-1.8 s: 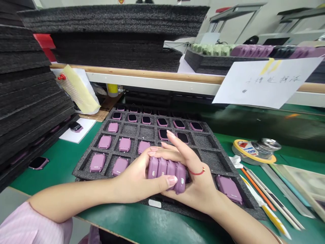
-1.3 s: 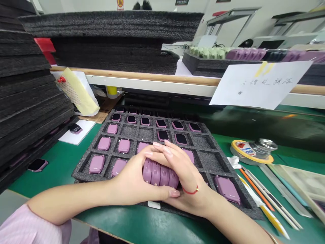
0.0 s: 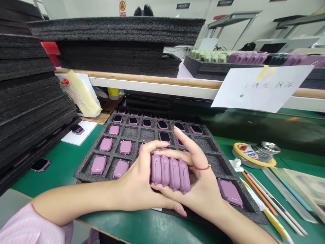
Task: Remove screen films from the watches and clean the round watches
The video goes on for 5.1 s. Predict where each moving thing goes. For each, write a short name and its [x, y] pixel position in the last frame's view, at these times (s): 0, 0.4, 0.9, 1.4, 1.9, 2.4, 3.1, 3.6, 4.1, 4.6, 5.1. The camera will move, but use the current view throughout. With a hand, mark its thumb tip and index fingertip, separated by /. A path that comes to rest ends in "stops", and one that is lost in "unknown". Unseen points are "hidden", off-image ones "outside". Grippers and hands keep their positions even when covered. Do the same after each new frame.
purple smartwatch: [184, 176] [166, 165] [165, 168] [167, 171] [165, 172] [166, 173] [166, 171] [207, 147] [213, 162] stops
purple smartwatch: [175, 174] [154, 168] [156, 171] [157, 174] [153, 174] [154, 175] [149, 172] [158, 164] [159, 167] [159, 168] [162, 172]
purple smartwatch: [165, 171] [148, 168] [149, 172] [151, 176] [146, 174] [148, 176] [144, 173] [149, 166] [147, 169] [149, 171] [150, 175]
purple smartwatch: [156, 169] [142, 166] [142, 171] [144, 173] [140, 172] [141, 174] [140, 171] [142, 166] [142, 171] [143, 173] [144, 176]
clear screen film: hidden hidden hidden hidden hidden hidden hidden hidden hidden [160, 167] [190, 128]
left hand: [182, 209]/[164, 143] [166, 157]/[174, 159] [159, 154]/[167, 164] [160, 156]/[171, 163] [152, 155]/[179, 172] [154, 156]/[170, 161] [154, 149]/[170, 159] [162, 156]/[168, 153] [156, 145]/[170, 163] [157, 145]/[165, 169] [159, 148]/[176, 168]
right hand: [153, 182]/[177, 128] [156, 177]/[159, 140] [168, 168]/[172, 171] [172, 168]/[176, 173] [158, 186]/[162, 152] unknown

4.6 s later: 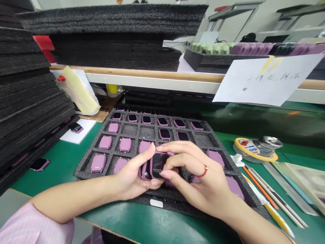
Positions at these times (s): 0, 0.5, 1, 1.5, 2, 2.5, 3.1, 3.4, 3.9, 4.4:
purple smartwatch: [159, 165] [163, 170] [163, 169] [170, 174] [181, 158] [207, 138] [204, 139] stops
purple smartwatch: [149, 169] [150, 172] [150, 172] [154, 171] [156, 167] [161, 169] [160, 168] [162, 169] stops
purple smartwatch: [143, 171] [143, 173] [144, 173] [147, 169] [147, 165] [148, 171] [148, 173] stops
clear screen film: [160, 165] [191, 123] [164, 170] hidden hidden hidden hidden hidden hidden hidden
clear screen film: hidden hidden hidden hidden hidden hidden [161, 167] [195, 145] [181, 148] [163, 169]
left hand: [157, 142]/[165, 166] [159, 145]/[177, 165] [161, 147]/[172, 165] [164, 152]/[166, 169] [171, 159]/[168, 163] [164, 148]/[175, 165] [160, 145]/[168, 168] [161, 145]/[176, 163] [160, 145]/[176, 166] [161, 147]/[173, 166]
right hand: [164, 167]/[167, 172] [204, 143]/[213, 135] [196, 186]/[170, 181] [158, 185]/[161, 157] [181, 162]/[180, 142] [205, 134]/[199, 126] [163, 171]/[166, 174] [204, 141]/[207, 149] [189, 160]/[185, 158] [177, 193]/[160, 188]

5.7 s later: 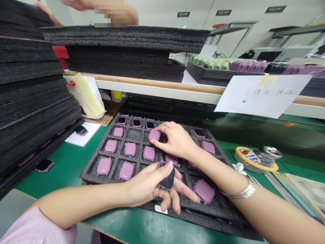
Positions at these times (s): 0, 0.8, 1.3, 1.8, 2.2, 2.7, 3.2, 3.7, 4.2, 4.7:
purple smartwatch: [166, 175] [167, 169] [170, 172] [171, 173] [173, 177] [169, 176] [151, 128] [135, 134] stops
clear screen film: hidden [167, 169] [193, 137] [175, 173] hidden hidden hidden hidden hidden hidden
left hand: [180, 163]/[180, 181] [166, 147]/[179, 162] [171, 151]/[186, 168] [172, 151]/[184, 168] [172, 154]/[179, 169] [169, 149]/[179, 176] [184, 167]/[176, 184] [186, 171]/[176, 185] [176, 193]/[175, 178] [173, 140]/[169, 134]
right hand: [153, 139]/[154, 132] [169, 176]/[174, 179] [205, 156]/[210, 147] [195, 191]/[180, 184] [168, 186]/[171, 164] [165, 189]/[168, 161] [147, 133]/[149, 124] [164, 129]/[159, 128] [191, 150]/[174, 135] [191, 148]/[182, 140]

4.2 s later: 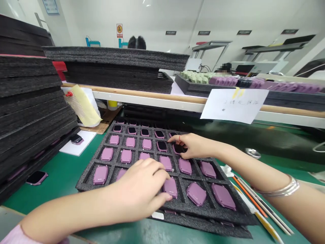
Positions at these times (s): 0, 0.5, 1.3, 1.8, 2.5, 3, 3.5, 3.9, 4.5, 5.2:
purple smartwatch: [178, 148] [181, 146] [189, 128] [192, 132] [180, 171] [188, 173] [187, 173] [180, 174] [188, 178] [188, 173]
purple smartwatch: [173, 135] [173, 135] [186, 132] [190, 134] [173, 169] [184, 168] [181, 167] [175, 167] [184, 173] [182, 165]
purple smartwatch: hidden hidden hidden [185, 136] [163, 168] [171, 174] [170, 174] [165, 174] [173, 186] [172, 174]
purple smartwatch: [161, 146] [159, 144] [153, 141] [157, 166] [155, 167] [162, 173] [161, 173] [156, 173] [162, 189] [163, 174]
left hand: [171, 196]/[169, 183] [167, 146]/[163, 141] [172, 143]/[163, 147] [173, 158]/[167, 171] [164, 147]/[175, 164] [192, 199]/[184, 171] [190, 204]/[185, 176] [194, 196]/[188, 176] [192, 200]/[194, 184] [195, 202]/[188, 173]
right hand: [183, 154]/[168, 142] [183, 153]/[175, 145] [182, 132]/[180, 128] [184, 134]/[183, 128] [156, 177]/[157, 146] [162, 185]/[168, 144] [160, 185]/[167, 147] [159, 187]/[163, 154] [167, 204]/[157, 147] [161, 190]/[178, 138]

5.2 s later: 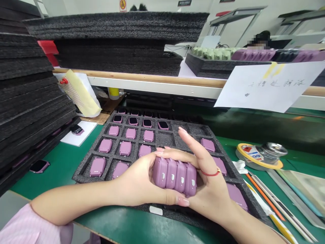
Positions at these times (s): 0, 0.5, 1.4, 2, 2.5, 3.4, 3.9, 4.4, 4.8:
purple smartwatch: [190, 180] [196, 183] [183, 181] [186, 188] [188, 177] [168, 169] [167, 172] [169, 174] [166, 175]
purple smartwatch: [180, 177] [185, 179] [173, 179] [175, 186] [178, 173] [153, 171] [151, 174] [154, 175] [154, 170]
purple smartwatch: [171, 174] [175, 176] [163, 178] [165, 187] [168, 169] [147, 172] [145, 175] [147, 175] [149, 169]
purple smartwatch: [160, 172] [164, 172] [153, 176] [156, 188] [159, 166] [140, 170] [139, 172] [141, 173] [143, 164]
clear screen film: hidden hidden hidden hidden hidden [176, 145] [161, 143] [170, 175] hidden
left hand: [197, 209]/[191, 172] [185, 184]/[186, 161] [192, 205]/[184, 159] [179, 195]/[190, 170] [190, 211]/[167, 136] [158, 156]/[178, 162] [157, 154]/[177, 162] [159, 157]/[170, 158] [166, 163]/[171, 160]
right hand: [157, 190]/[181, 131] [161, 184]/[184, 131] [161, 215]/[180, 147] [187, 179]/[158, 140] [159, 178]/[180, 129] [183, 169]/[188, 152] [162, 183]/[165, 151] [209, 201]/[183, 190] [160, 193]/[162, 156]

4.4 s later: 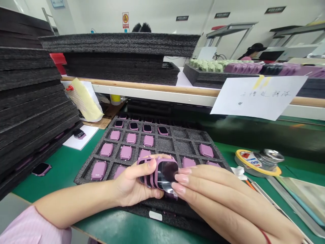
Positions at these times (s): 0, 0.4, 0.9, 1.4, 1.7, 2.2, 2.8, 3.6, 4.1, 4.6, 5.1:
purple smartwatch: [167, 176] [164, 176] [164, 176] [183, 147] stops
purple smartwatch: [153, 177] [154, 173] [152, 176] [154, 171] [161, 169] [160, 171] [161, 175] [158, 172] [171, 180] [171, 171] [164, 169]
purple smartwatch: [147, 178] [149, 172] [147, 176] [145, 173] [150, 172] [149, 174] [149, 176] [146, 174] [152, 171] [157, 177] [151, 174]
purple smartwatch: [141, 176] [143, 167] [143, 174] [140, 174] [143, 174] [143, 175] [143, 177] [141, 175] [144, 169] [151, 177] [145, 175]
clear screen film: hidden hidden hidden hidden [162, 169] [160, 171] [175, 145] [158, 172] hidden hidden hidden
left hand: [158, 160]/[169, 161] [165, 166]/[170, 164] [161, 154]/[175, 173] [159, 155]/[165, 161] [160, 152]/[170, 167] [159, 150]/[163, 168] [161, 154]/[174, 168] [156, 152]/[166, 166] [163, 154]/[161, 170] [166, 155]/[169, 170] [159, 151]/[164, 162]
right hand: [205, 202]/[180, 190] [159, 195]/[161, 159] [164, 183]/[161, 161] [184, 147]/[181, 140] [170, 176]/[170, 159] [161, 177]/[165, 180] [183, 150]/[185, 146] [173, 194]/[157, 186] [158, 180]/[162, 172] [170, 160]/[168, 152] [160, 181]/[161, 147]

